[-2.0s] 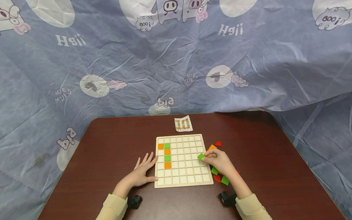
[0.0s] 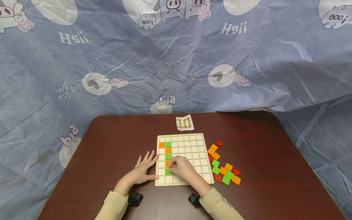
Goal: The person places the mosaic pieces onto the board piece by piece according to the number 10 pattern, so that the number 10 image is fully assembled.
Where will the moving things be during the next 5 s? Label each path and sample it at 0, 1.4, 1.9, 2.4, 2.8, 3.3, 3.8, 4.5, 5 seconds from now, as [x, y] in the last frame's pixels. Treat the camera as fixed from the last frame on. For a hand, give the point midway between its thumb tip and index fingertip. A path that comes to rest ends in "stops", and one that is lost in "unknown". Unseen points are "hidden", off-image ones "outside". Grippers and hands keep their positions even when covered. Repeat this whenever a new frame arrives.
orange square tile: [228, 167] [228, 167] [228, 167] [228, 167] [229, 167] [229, 167] [213, 159] [181, 158] [165, 164]
right hand: [173, 170] [210, 154] [227, 160] [231, 167] [231, 168] [232, 169] [218, 161] [186, 158] [170, 163]

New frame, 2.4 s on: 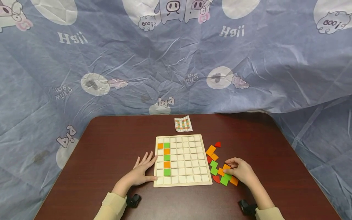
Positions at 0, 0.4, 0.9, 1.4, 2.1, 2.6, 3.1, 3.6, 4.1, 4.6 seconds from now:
orange square tile: [227, 167] [227, 168] [228, 168] [212, 160] [180, 158] [164, 165] [160, 169] [159, 172] stops
right hand: [229, 168] [229, 169] [230, 169] [216, 161] [185, 159] [169, 164] [165, 168] [164, 170] [165, 168] [184, 158]

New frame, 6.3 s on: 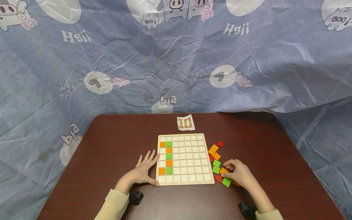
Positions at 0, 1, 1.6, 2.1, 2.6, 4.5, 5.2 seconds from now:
orange square tile: [224, 171] [226, 171] [212, 161] [188, 160] [177, 167] [176, 171] [176, 171]
right hand: [226, 172] [228, 173] [215, 163] [193, 161] [182, 166] [189, 155] [222, 136]

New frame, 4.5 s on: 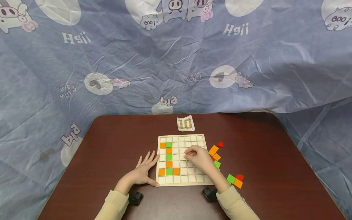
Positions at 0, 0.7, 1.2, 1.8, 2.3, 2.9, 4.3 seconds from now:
red quarter-circle tile: [221, 144] [221, 144] [222, 145] [222, 143] [223, 145] [216, 140] [182, 145]
right hand: [189, 155] [222, 137] [224, 141] [224, 145] [226, 147] [218, 139] [186, 142]

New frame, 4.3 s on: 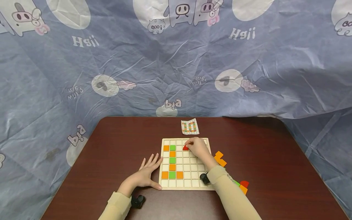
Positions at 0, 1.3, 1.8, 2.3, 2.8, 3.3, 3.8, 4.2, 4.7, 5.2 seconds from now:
orange square tile: [219, 155] [219, 155] [219, 155] [219, 154] [220, 155] [222, 152] [205, 143] [195, 144] [192, 147] [192, 149]
right hand: [190, 145] [209, 143] [222, 150] [220, 154] [222, 154] [223, 152] [210, 142] [200, 142] [196, 145] [195, 148]

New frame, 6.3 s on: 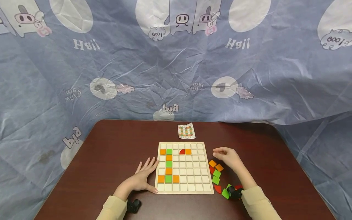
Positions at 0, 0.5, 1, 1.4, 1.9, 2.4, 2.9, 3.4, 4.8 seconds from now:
red quarter-circle tile: [212, 170] [212, 170] [212, 170] [213, 170] [215, 171] [223, 174] [225, 180] [225, 171] [195, 151]
right hand: [217, 153] [220, 163] [217, 170] [214, 172] [217, 173] [221, 177] [226, 182] [222, 175] [200, 151]

